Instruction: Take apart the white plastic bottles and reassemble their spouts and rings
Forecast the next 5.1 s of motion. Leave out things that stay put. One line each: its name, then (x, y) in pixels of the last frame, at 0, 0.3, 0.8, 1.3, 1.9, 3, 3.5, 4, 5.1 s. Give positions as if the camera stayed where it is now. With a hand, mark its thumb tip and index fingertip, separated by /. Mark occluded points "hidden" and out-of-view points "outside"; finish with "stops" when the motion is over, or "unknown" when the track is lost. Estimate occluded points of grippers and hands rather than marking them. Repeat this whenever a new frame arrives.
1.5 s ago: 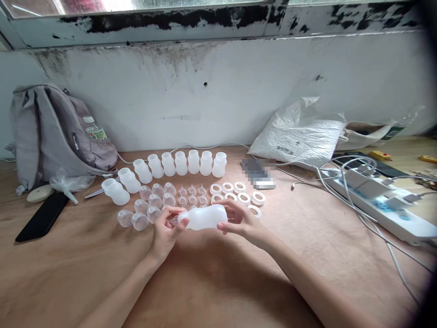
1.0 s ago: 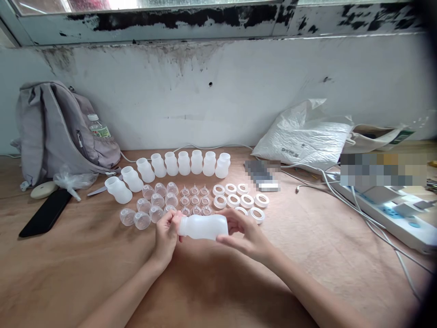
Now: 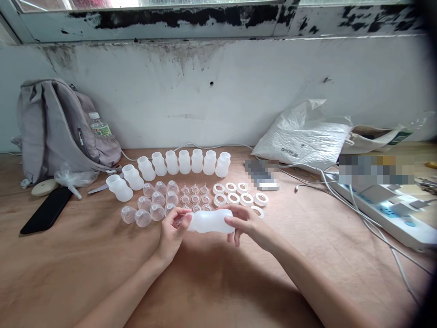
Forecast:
white plastic bottle with spout and ring: (211, 221) (217, 222) (207, 232) (206, 230) (232, 200) (215, 222) (214, 230) (213, 234) (196, 234)
clear dome cap: (169, 210) (169, 210) (169, 210) (169, 210) (173, 211) (183, 223) (186, 231) (185, 234) (172, 213)
left hand: (191, 215)/(191, 213) (201, 228)/(197, 217) (188, 230)/(190, 230) (181, 227)/(188, 226) (176, 205)/(174, 202) (180, 208)/(171, 223) (178, 216)/(184, 228) (174, 221)/(181, 234) (172, 220)/(181, 207)
right hand: (225, 219)/(217, 213) (229, 205)/(225, 221) (217, 228)/(216, 228) (219, 216)/(219, 231) (250, 194)/(239, 205) (231, 206)/(229, 222) unknown

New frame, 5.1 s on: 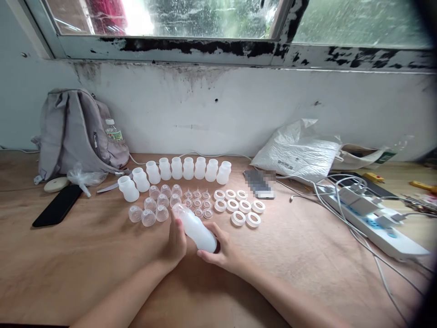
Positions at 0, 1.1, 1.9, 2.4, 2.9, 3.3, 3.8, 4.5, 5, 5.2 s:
white plastic bottle with spout and ring: (199, 232) (239, 188) (238, 173) (240, 178) (243, 173) (240, 174) stops
clear dome cap: (180, 211) (223, 196) (242, 162) (243, 168) (245, 164) stops
white screw ring: (238, 218) (238, 218) (238, 218) (238, 218) (238, 218) (238, 218) (238, 218) (214, 219) (210, 225) (205, 225)
clear silicone spout: (188, 213) (188, 213) hidden hidden hidden hidden (189, 212) (198, 215) (200, 222) (199, 221)
left hand: (178, 219)/(185, 209) (188, 218)/(189, 210) (189, 218)/(192, 217) (189, 218)/(193, 219) (189, 217)/(192, 217) (189, 217)/(194, 214) (186, 216)/(191, 209) (195, 221)/(200, 215) (196, 228)/(203, 212) (189, 223)/(198, 213)
right hand: (200, 253)/(198, 230) (230, 199)/(235, 192) (236, 182)/(241, 175) (241, 198)/(252, 185) (235, 180)/(243, 173) (238, 181)/(240, 175) (247, 184)/(247, 177) (219, 228)/(217, 214) (215, 233)/(211, 215) (213, 233)/(207, 215)

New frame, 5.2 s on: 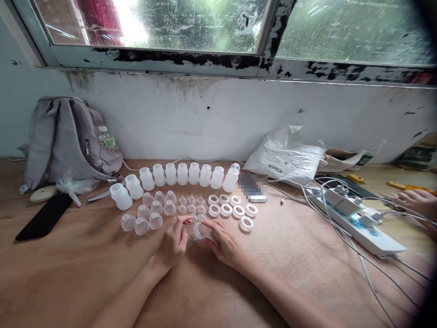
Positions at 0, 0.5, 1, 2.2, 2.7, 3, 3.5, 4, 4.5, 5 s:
white plastic bottle: (217, 178) (217, 178) (217, 178) (217, 178) (217, 178) (216, 178) (216, 191) (208, 223) (203, 227) (203, 226)
white screw ring: (199, 231) (197, 235) (198, 237) (201, 236) (188, 224) (183, 217) (183, 215) (184, 215) (189, 217) (188, 220)
clear silicone spout: (194, 228) (194, 234) (195, 234) (198, 236) (185, 223) (182, 217) (182, 215) (184, 215) (185, 215) (182, 220)
left hand: (183, 230)/(192, 219) (191, 230)/(196, 227) (196, 228)/(196, 233) (195, 242)/(199, 239) (183, 223)/(182, 221) (180, 219)/(180, 213) (179, 214)/(182, 212) (178, 212)/(179, 207) (189, 220)/(188, 211) (193, 225)/(190, 215)
right hand: (207, 240)/(201, 222) (199, 243)/(197, 231) (205, 238)/(199, 233) (201, 238)/(200, 235) (211, 202)/(212, 191) (217, 179)/(218, 170) (225, 191)/(225, 186) (204, 229)/(211, 212) (201, 234)/(201, 217) (204, 232)/(202, 216)

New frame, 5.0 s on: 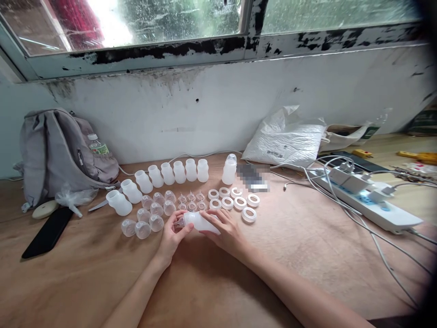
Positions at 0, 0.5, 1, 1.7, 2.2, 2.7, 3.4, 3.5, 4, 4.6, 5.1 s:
white plastic bottle: (203, 223) (206, 226) (205, 226) (205, 228) (207, 237) (195, 244) (217, 205) (231, 195) (239, 188) (222, 226) (218, 217)
clear dome cap: (156, 223) (156, 223) (156, 223) (156, 223) (156, 223) (156, 223) (156, 223) (156, 223) (156, 223) (155, 221) (169, 209)
white screw ring: (188, 219) (189, 219) (189, 219) (190, 222) (191, 224) (199, 211) (210, 193) (226, 184) (237, 176) (203, 216) (202, 212)
white screw ring: (215, 204) (215, 204) (215, 204) (215, 204) (215, 204) (215, 204) (215, 204) (215, 204) (217, 214) hidden hidden
clear silicone spout: (181, 220) (183, 219) (184, 216) (185, 219) (184, 220) (194, 206) (206, 187) (223, 178) (212, 192) (197, 213) (195, 210)
left hand: (192, 224)/(189, 213) (191, 226)/(190, 213) (184, 221)/(184, 210) (185, 219)/(182, 208) (188, 225)/(190, 215) (186, 224)/(184, 218) (187, 223)/(190, 214) (200, 225)/(203, 217) (223, 218)/(223, 214) (161, 214)/(153, 208) (164, 210)/(166, 206)
right hand: (204, 229)/(200, 213) (204, 234)/(201, 215) (203, 234)/(201, 215) (202, 236)/(201, 217) (200, 234)/(200, 229) (189, 258)/(195, 236) (213, 214)/(223, 204) (226, 201)/(237, 193) (237, 192)/(247, 185) (222, 220)/(218, 217) (221, 216)/(213, 211)

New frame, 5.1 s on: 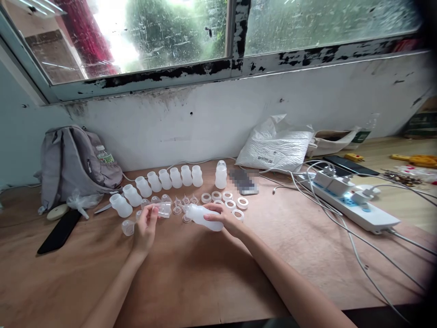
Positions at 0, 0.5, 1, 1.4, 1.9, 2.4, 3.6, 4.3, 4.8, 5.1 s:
white plastic bottle: (206, 217) (203, 226) (199, 240) (195, 247) (195, 246) (192, 227) (204, 173) (208, 174) stops
clear dome cap: (163, 210) (181, 219) (176, 227) (173, 231) (175, 228) (176, 209) (204, 161) (207, 164) stops
white screw ring: (190, 211) (187, 221) (183, 230) (179, 235) (181, 233) (181, 215) (205, 166) (208, 169) stops
clear silicone spout: (184, 210) (180, 218) (175, 225) (172, 229) (174, 226) (175, 208) hidden hidden hidden hidden
left hand: (157, 210)/(159, 207) (173, 215)/(178, 220) (169, 220)/(176, 221) (165, 224)/(174, 225) (168, 221)/(175, 222) (193, 227)/(189, 216) (163, 210)/(166, 204) (173, 218)/(179, 217) (177, 220)/(181, 221) (182, 224)/(188, 219)
right hand: (205, 215)/(200, 211) (200, 218)/(197, 217) (194, 222)/(190, 229) (192, 228)/(187, 236) (193, 227)/(188, 236) (193, 220)/(189, 217) (201, 162)/(205, 158) (205, 166)/(206, 160) (205, 205)/(205, 205) (205, 214)/(205, 213)

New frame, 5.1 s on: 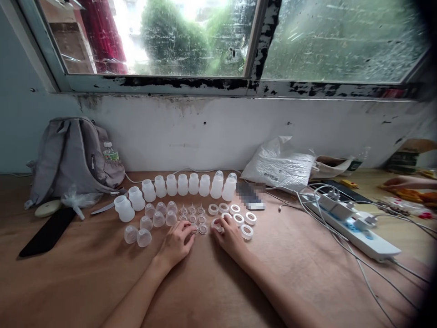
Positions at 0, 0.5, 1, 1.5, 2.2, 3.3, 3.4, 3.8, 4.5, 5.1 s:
white screw ring: (217, 225) (217, 225) (206, 236) (203, 244) (204, 242) (210, 243) (211, 244) (202, 238) (197, 240) (182, 233)
clear silicone spout: (193, 229) (195, 230) (198, 237) (201, 243) (201, 243) (208, 244) (208, 245) (201, 238) (196, 239) (182, 232)
left hand: (192, 235)/(198, 231) (193, 237)/(200, 234) (194, 243)/(200, 244) (202, 245)/(203, 240) (200, 232)/(202, 229) (209, 250)/(213, 232) (208, 250)/(214, 233) (200, 232)/(203, 231) (202, 234)/(202, 239) (189, 231)/(183, 225)
right hand: (215, 227)/(215, 226) (217, 229)/(216, 225) (211, 245)/(208, 227) (207, 251)/(201, 236) (208, 241)/(209, 239) (212, 241)/(215, 235) (213, 242)/(215, 235) (209, 231)/(207, 230) (207, 241)/(208, 248) (212, 206)/(210, 195)

